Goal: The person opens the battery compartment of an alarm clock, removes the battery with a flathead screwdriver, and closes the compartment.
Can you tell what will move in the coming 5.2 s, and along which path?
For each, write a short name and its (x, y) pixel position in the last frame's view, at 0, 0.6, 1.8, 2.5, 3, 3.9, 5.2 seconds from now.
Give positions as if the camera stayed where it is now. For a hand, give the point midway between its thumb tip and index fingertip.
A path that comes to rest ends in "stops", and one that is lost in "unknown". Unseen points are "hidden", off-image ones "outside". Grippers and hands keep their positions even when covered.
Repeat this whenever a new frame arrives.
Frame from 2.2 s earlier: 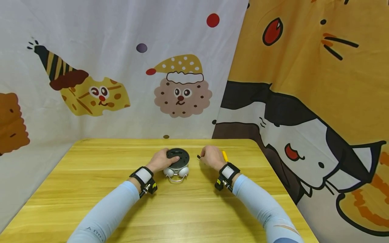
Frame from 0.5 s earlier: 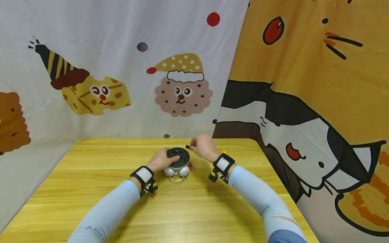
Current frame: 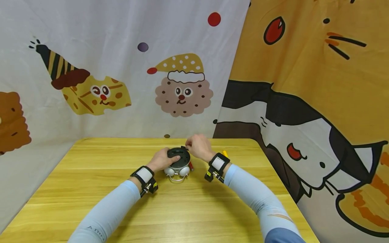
small black battery cover: (184, 148) (181, 149) (177, 150) (176, 151) (176, 151) (176, 151) hidden
left hand: (177, 155) (177, 155) (177, 155) (177, 156) (177, 156) (177, 154) (176, 170)
right hand: (187, 147) (182, 148) (178, 149) (178, 149) (178, 149) (181, 150) (185, 167)

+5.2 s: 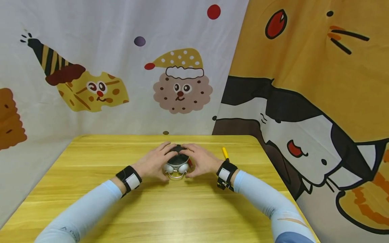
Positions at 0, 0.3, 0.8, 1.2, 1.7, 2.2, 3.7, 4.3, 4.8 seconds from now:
white twin-bell alarm clock: (177, 161) (177, 161) (176, 161) (176, 161) (177, 160) (177, 161) (177, 152) (176, 154) (176, 158)
left hand: (175, 167) (174, 167) (174, 167) (174, 167) (175, 164) (174, 163) (173, 151) (173, 149) (173, 153)
right hand: (184, 165) (185, 167) (184, 168) (184, 167) (185, 163) (185, 163) (183, 152) (184, 148) (183, 152)

